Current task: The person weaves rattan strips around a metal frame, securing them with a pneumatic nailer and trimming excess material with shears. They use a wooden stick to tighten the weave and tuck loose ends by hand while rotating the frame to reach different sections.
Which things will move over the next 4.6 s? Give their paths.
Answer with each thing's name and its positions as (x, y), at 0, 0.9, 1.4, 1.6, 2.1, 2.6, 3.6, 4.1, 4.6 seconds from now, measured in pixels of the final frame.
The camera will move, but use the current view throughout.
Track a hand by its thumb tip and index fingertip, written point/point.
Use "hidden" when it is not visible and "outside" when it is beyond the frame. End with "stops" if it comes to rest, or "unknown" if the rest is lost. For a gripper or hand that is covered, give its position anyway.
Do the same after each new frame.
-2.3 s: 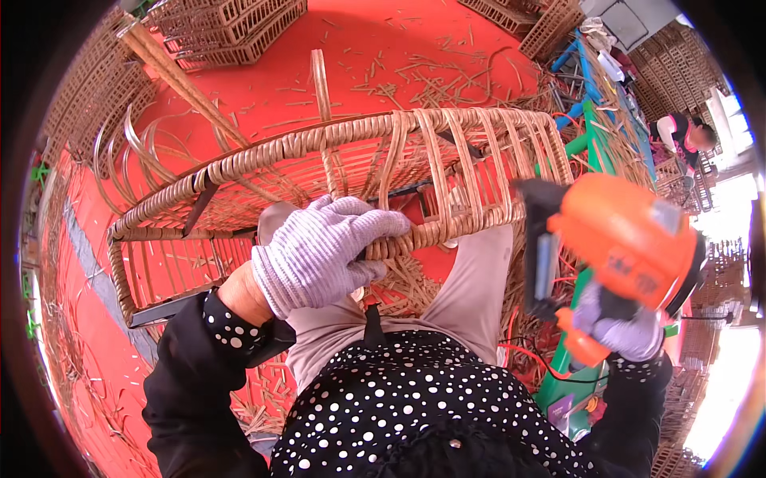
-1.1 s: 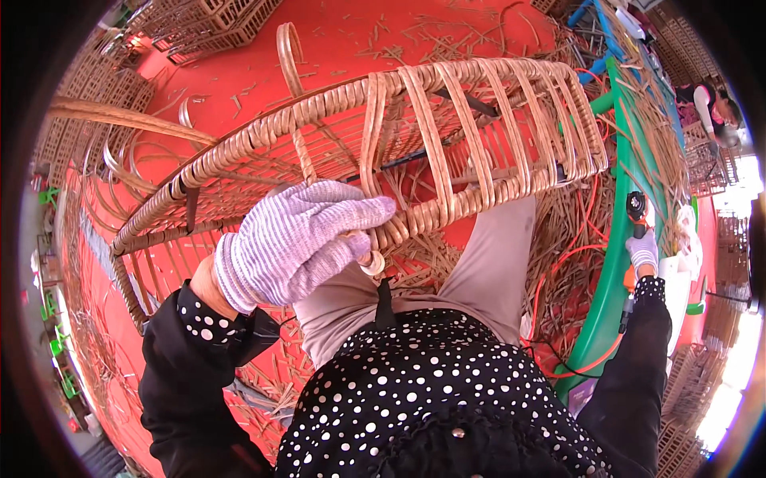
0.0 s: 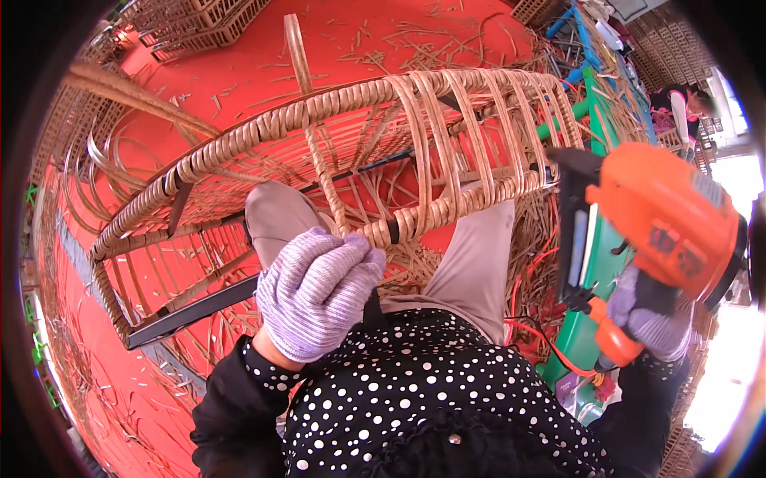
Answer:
woven rattan basket on a metal frame: (329, 179) (298, 192) (292, 196) (286, 197) (320, 184) (328, 182) (287, 196) (287, 195) (390, 148)
orange pneumatic nailer: (646, 239) (523, 289) (472, 294) (467, 287) (640, 233) (625, 258) (521, 289) (489, 287) (635, 236)
left hand: (367, 266)/(374, 263) (375, 294)/(387, 284) (378, 293)/(385, 278) (373, 285)/(383, 267) (379, 270)/(346, 212) (367, 258)/(317, 198) (375, 264)/(341, 237) (384, 274)/(342, 228) (365, 255)/(332, 179)
right hand: (639, 272)/(628, 257) (543, 346)/(546, 304) (501, 327)/(497, 287) (519, 324)/(517, 285) (622, 251)/(630, 224) (610, 295)/(613, 272) (546, 352)/(535, 322) (528, 324)/(521, 298) (616, 244)/(624, 232)

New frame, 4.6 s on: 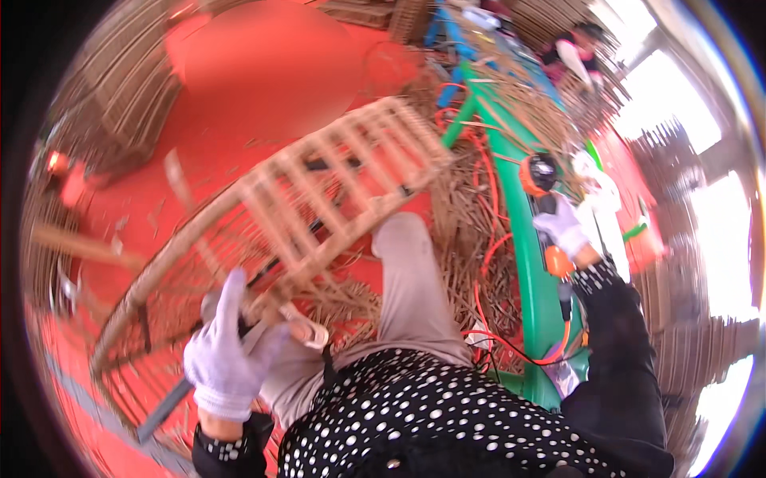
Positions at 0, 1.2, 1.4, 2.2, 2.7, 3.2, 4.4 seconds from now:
woven rattan basket on a metal frame: (269, 239) (278, 212) (266, 220) (238, 246) (238, 247) (240, 243) (248, 239)
red-handled shears: hidden hidden (576, 244) (313, 251) (308, 256) (484, 174) (552, 260)
left hand: (282, 328)/(237, 280) (236, 292)/(233, 280) (249, 250)/(253, 269) (253, 251)/(265, 264) (250, 250)/(267, 264) (268, 289)/(251, 258) (303, 284)/(282, 256)
right hand: (536, 216)/(542, 200) (561, 276)/(565, 282) (567, 258)/(579, 249) (373, 251)/(333, 192) (367, 252)/(327, 201) (488, 204)/(495, 169) (288, 242)/(281, 204)

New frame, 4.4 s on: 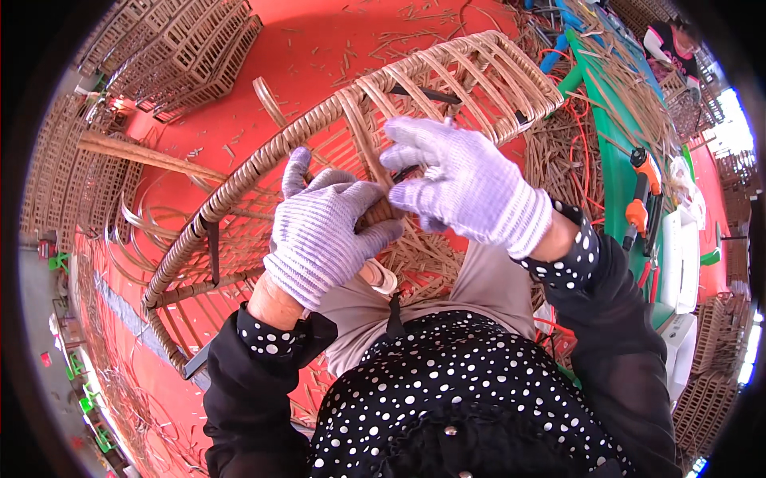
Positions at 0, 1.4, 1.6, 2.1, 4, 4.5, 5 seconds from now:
woven rattan basket on a metal frame: (341, 173) (338, 197) (340, 192) (349, 150) hidden (275, 113) (292, 92)
left hand: (397, 231)/(377, 196) (392, 240)/(380, 197) (399, 238)/(383, 198) (386, 187)/(368, 169) unknown
right hand: (391, 184)/(385, 139) (372, 171)/(396, 162) (366, 174)/(387, 157) (377, 95)/(373, 84) (388, 220)/(395, 222) (393, 232)/(398, 233) (396, 219)/(398, 209)

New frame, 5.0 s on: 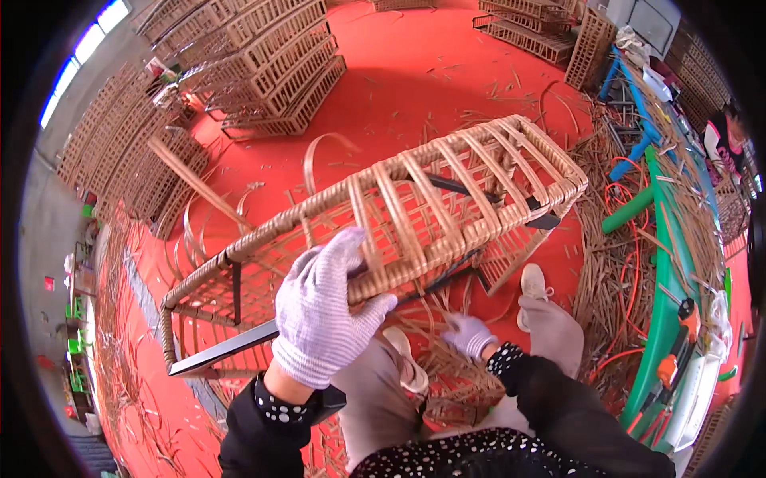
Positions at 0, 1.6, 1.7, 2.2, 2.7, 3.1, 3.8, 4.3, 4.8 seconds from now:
woven rattan basket on a metal frame: (377, 233) (356, 354) (360, 346) (358, 341) (386, 371) (388, 368) (397, 357) (410, 368) (401, 374)
tan rattan strip: (311, 155) (311, 155) (311, 155) (311, 155) (311, 155) (311, 155) (376, 196) (426, 450) outside
left hand: (384, 301)/(358, 239) (379, 395)/(364, 369) (376, 389)/(364, 364) (376, 401)/(369, 367) (396, 437)/(412, 426) (329, 345)/(325, 322) (395, 282)/(382, 273) (375, 367)/(400, 350) (385, 382)/(396, 354)
right hand: (443, 335)/(448, 324) (450, 446)/(446, 433) (461, 436)/(458, 421) (487, 357)/(463, 344) (498, 378)/(481, 371) (497, 385)/(480, 372) (495, 377)/(477, 361) (493, 394)/(444, 424) (409, 462)/outside

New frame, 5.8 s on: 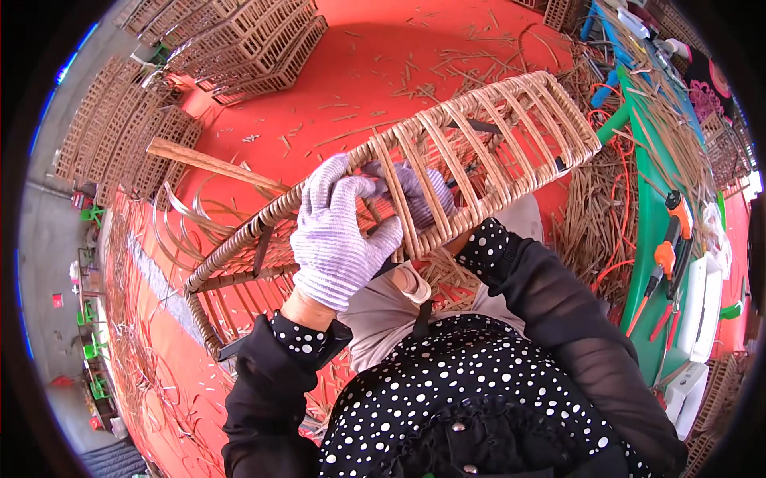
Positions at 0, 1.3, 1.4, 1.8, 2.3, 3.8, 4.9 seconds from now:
woven rattan basket on a metal frame: (389, 197) (403, 198) (404, 198) (416, 198) (399, 206) (372, 209) (350, 233)
tan rattan strip: (397, 203) (357, 235) (358, 236) (334, 241) (407, 259) (397, 242) (386, 283)
left hand: (387, 221)/(366, 190) (355, 225)/(372, 226) (352, 230)/(366, 227) (360, 250)/(381, 253) (412, 301)/(415, 295) (371, 257)/(381, 249) (391, 295)/(373, 296)
right hand: (385, 194)/(364, 170) (409, 253)/(398, 250) (405, 248)/(395, 251) (397, 259)/(392, 245) (427, 272)/(419, 260) (409, 267)/(411, 236) (403, 271)/(387, 247)

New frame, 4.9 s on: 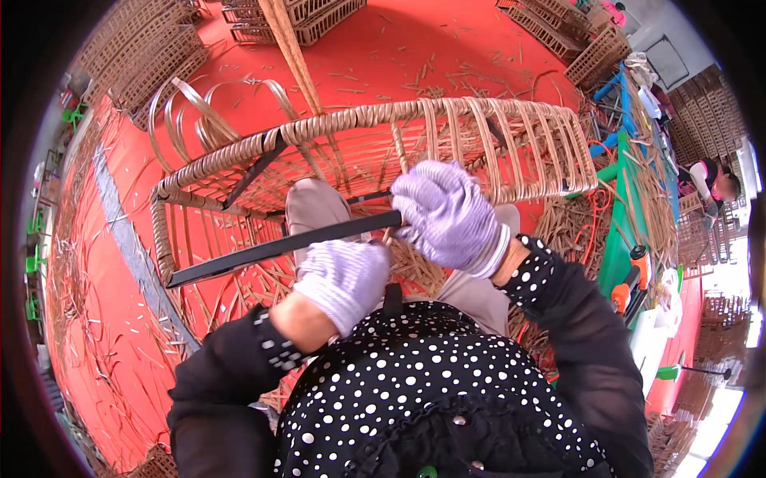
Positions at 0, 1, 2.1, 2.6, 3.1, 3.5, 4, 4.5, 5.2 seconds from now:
woven rattan basket on a metal frame: (365, 177) (390, 175) (397, 172) (436, 168) (421, 155) (400, 168) (370, 179) (361, 183) (385, 177)
orange pneumatic nailer: (633, 278) (633, 278) (633, 278) (623, 292) (630, 273) (634, 222) (574, 262) (561, 253) (625, 242)
left hand: (381, 254)/(361, 251) (395, 255)/(402, 235) (391, 241)/(375, 222) (342, 244)/(329, 224) (412, 231)/(375, 222) (422, 235)/(387, 229) (432, 236)/(404, 227) (416, 227)/(406, 230) (430, 250)/(402, 213)
right hand: (405, 231)/(399, 201) (394, 227)/(387, 207) (508, 213)/(519, 177) (630, 286)/(634, 289) (619, 281)/(638, 274) (631, 281)/(629, 249) (547, 305)/(544, 280) (535, 294)/(525, 263) (614, 279)/(611, 264)

